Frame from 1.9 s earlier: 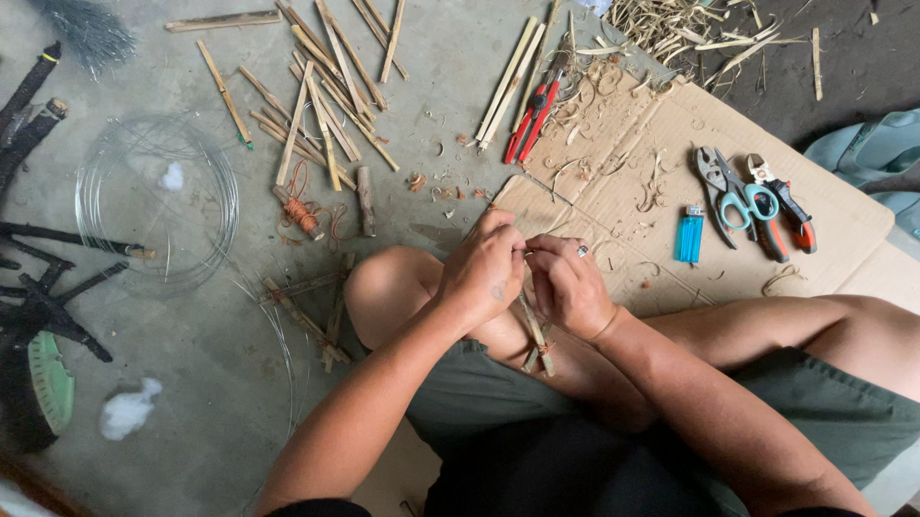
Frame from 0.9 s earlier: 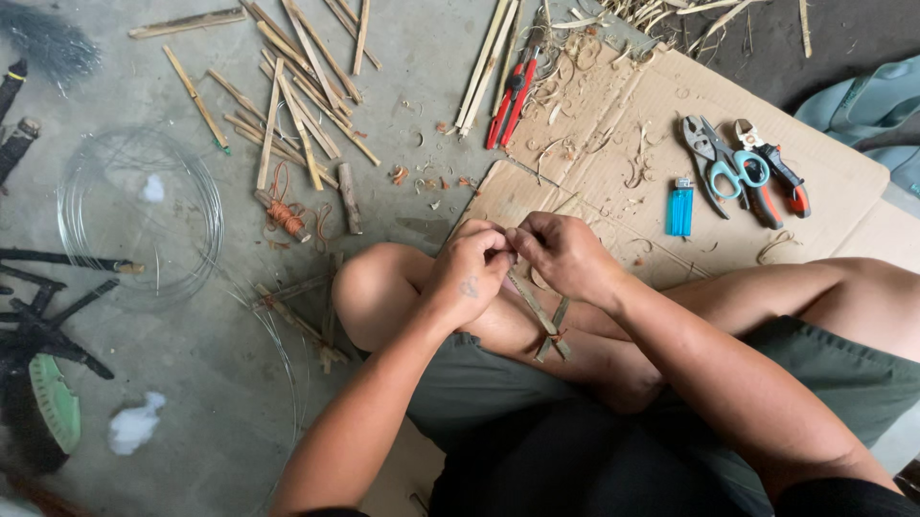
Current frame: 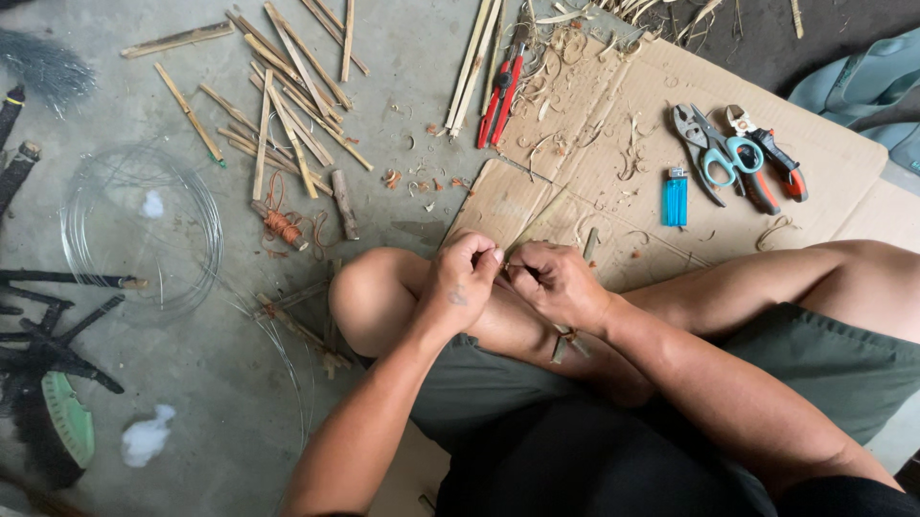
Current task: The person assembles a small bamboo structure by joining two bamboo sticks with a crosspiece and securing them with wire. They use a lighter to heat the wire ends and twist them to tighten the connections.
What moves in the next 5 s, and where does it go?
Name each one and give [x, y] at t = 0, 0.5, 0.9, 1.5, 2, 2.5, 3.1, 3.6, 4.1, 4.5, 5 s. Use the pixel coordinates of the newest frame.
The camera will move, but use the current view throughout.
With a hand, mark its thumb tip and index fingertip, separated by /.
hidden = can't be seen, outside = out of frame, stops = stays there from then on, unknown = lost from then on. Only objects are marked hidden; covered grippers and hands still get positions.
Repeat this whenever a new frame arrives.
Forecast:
bamboo stick frame tied with orange wire: [546, 287] [533, 300] [524, 309] [529, 307] [527, 299] [529, 259] [520, 238] [537, 227] stops
left hand: [497, 249]/[492, 250] [495, 256]/[491, 256] [499, 283]/[490, 274] [498, 275]/[497, 269] [502, 266]/[501, 259] [507, 263]/[505, 263] [512, 267]/[505, 259] [521, 254]/[517, 247] [515, 253]/[515, 249] [518, 254]/[517, 249] [510, 252]/[513, 244]
right hand: [515, 267]/[516, 269] [508, 276]/[506, 265] [514, 296]/[504, 283] [513, 285]/[511, 277] [518, 264]/[523, 253] [521, 265]/[520, 260] [520, 266]/[519, 260] [527, 250]/[525, 250] [529, 252]/[528, 255] [530, 255]/[526, 259] [523, 250]/[524, 257]

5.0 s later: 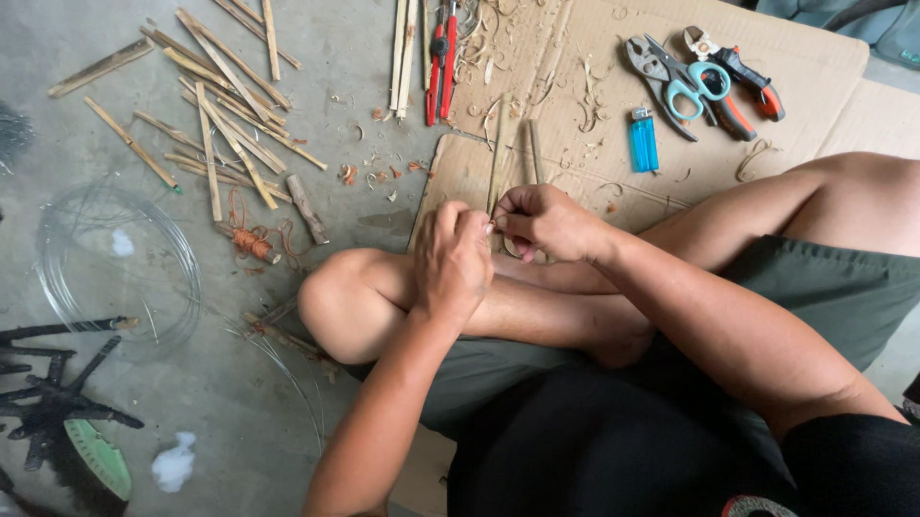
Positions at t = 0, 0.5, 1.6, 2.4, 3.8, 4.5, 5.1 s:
bamboo stick frame tied with orange wire: [509, 198] [517, 253] [503, 282] [508, 280] [504, 285] stops
left hand: [483, 230]/[485, 221] [461, 250]/[460, 233] [460, 271]/[457, 263] [469, 275]/[466, 271] [465, 276]/[460, 233] [465, 274]/[448, 233] [463, 275]/[452, 239]
right hand: [499, 224]/[501, 231] [486, 223]/[487, 236] [483, 279]/[478, 267] [481, 268]/[478, 266] [476, 265]/[477, 271] [478, 279]/[473, 269] [487, 291]/[482, 277]

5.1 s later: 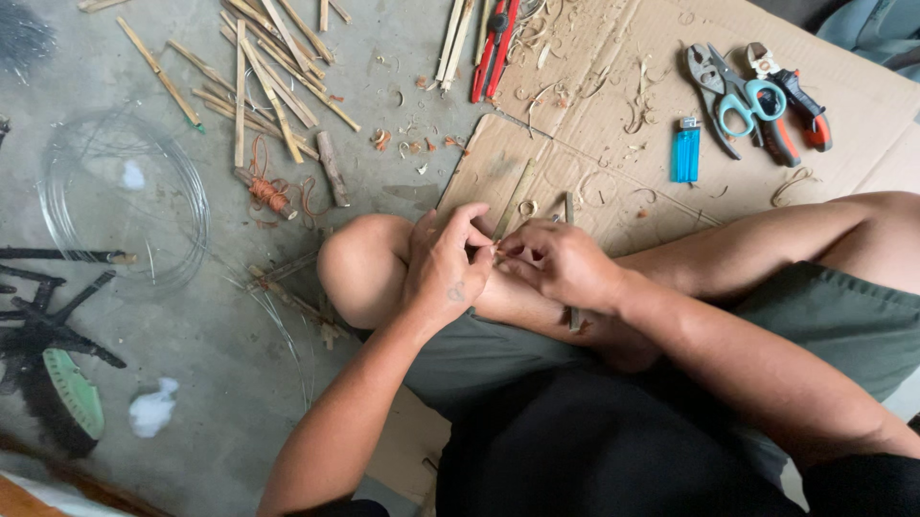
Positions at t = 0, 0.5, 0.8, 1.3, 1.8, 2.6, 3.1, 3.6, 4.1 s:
left hand: [488, 247]/[483, 209] [485, 248]/[491, 224] [485, 248]/[491, 221] [484, 246]/[479, 211] [480, 251]/[475, 184] [484, 262]/[465, 191] [486, 261]/[466, 197] stops

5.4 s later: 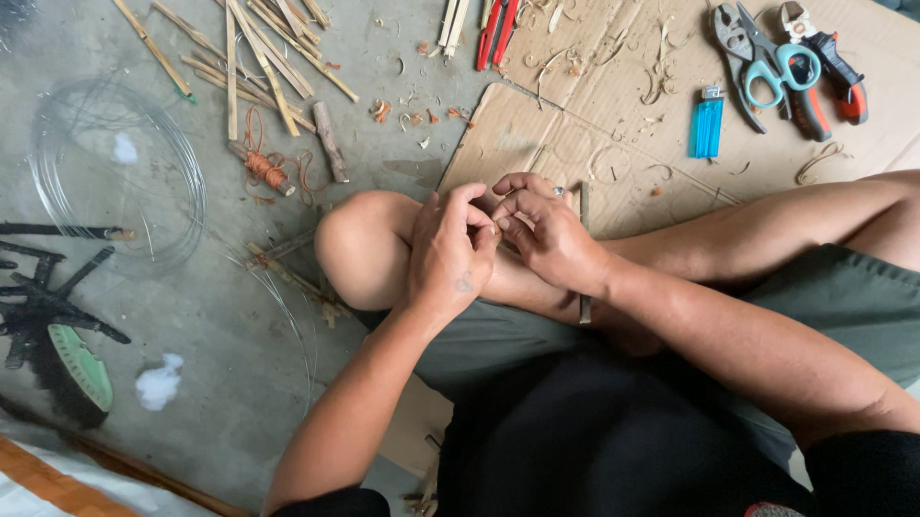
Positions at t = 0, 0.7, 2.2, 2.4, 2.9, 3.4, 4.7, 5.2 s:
bamboo stick frame tied with orange wire: [535, 253] [536, 253] [543, 250] [544, 249] [541, 249] [539, 249] [514, 162] [550, 165]
blue lighter: [706, 124] [706, 124] [706, 124] [706, 124] [706, 124] [706, 124] [659, 127] [604, 205]
left hand: [488, 226]/[483, 190] [490, 226]/[476, 181] [486, 231]/[477, 184] [496, 232]/[489, 209] [495, 224]/[492, 219] [496, 224]/[492, 219] [492, 174]/[496, 158] [523, 205]/[526, 190]
right hand: [501, 224]/[499, 219] [501, 224]/[501, 221] [506, 236]/[498, 220] [509, 224]/[504, 218] [518, 224]/[513, 203] [511, 222]/[513, 220] [637, 143]/[643, 120] [543, 200]/[540, 181]

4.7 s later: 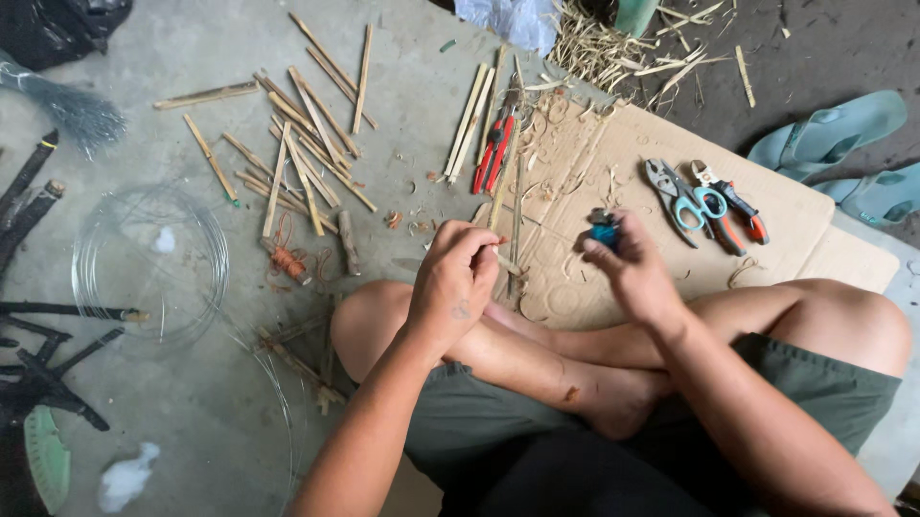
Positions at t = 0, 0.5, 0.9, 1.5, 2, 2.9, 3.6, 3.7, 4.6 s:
bamboo stick frame tied with orange wire: [505, 241] [529, 242] [533, 236] [534, 241] [536, 223] [539, 228] [538, 236] [538, 241] [565, 262]
blue lighter: [602, 233] [568, 270] [568, 265] [572, 249] [559, 257] [556, 261] [572, 245] [605, 235] [580, 289]
left hand: [489, 249]/[492, 238] [511, 268]/[514, 258] [518, 267]/[514, 258] [506, 245]/[507, 237] [518, 253]/[521, 240] [520, 255]/[522, 242] [517, 259]/[519, 247] [514, 258]/[515, 248] [525, 274]/[523, 268]
right hand: [589, 244]/[592, 229] [525, 269]/[523, 255] [532, 257]/[532, 263] [578, 237]/[558, 218] [577, 230]/[553, 268] [571, 230]/[546, 261] [589, 227]/[559, 237] [578, 235]/[571, 237] [537, 268]/[544, 269]

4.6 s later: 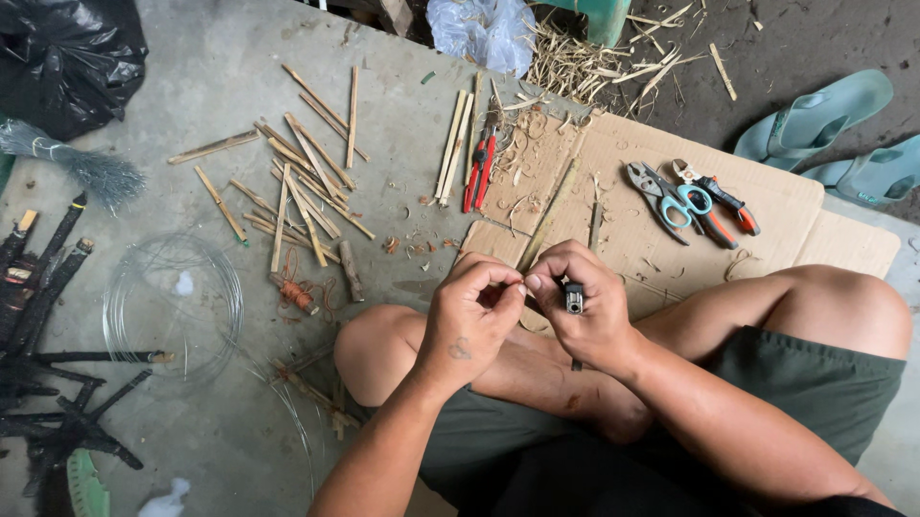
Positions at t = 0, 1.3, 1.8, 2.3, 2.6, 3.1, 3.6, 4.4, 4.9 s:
bamboo stick frame tied with orange wire: [558, 273] [563, 307] [517, 312] [510, 334] [496, 320] [489, 311] [496, 326] [527, 293] [580, 244]
blue lighter: [572, 297] [584, 302] [546, 341] [532, 366] [529, 361] [530, 335] [523, 367] [561, 314] [589, 265]
left hand: [520, 287]/[517, 281] [524, 293]/[523, 291] [507, 318]/[502, 312] [494, 351]/[490, 337] [493, 340]/[488, 332] [488, 333]/[484, 330] [486, 342]/[484, 339] [519, 299]/[517, 298] [547, 263]/[546, 260]
right hand: [532, 281]/[538, 281] [537, 291]/[536, 280] [523, 321]/[519, 311] [518, 347]/[498, 336] [521, 345]/[498, 332] [501, 339]/[499, 332] [510, 351]/[496, 337] [536, 303]/[534, 297] [557, 263]/[565, 259]

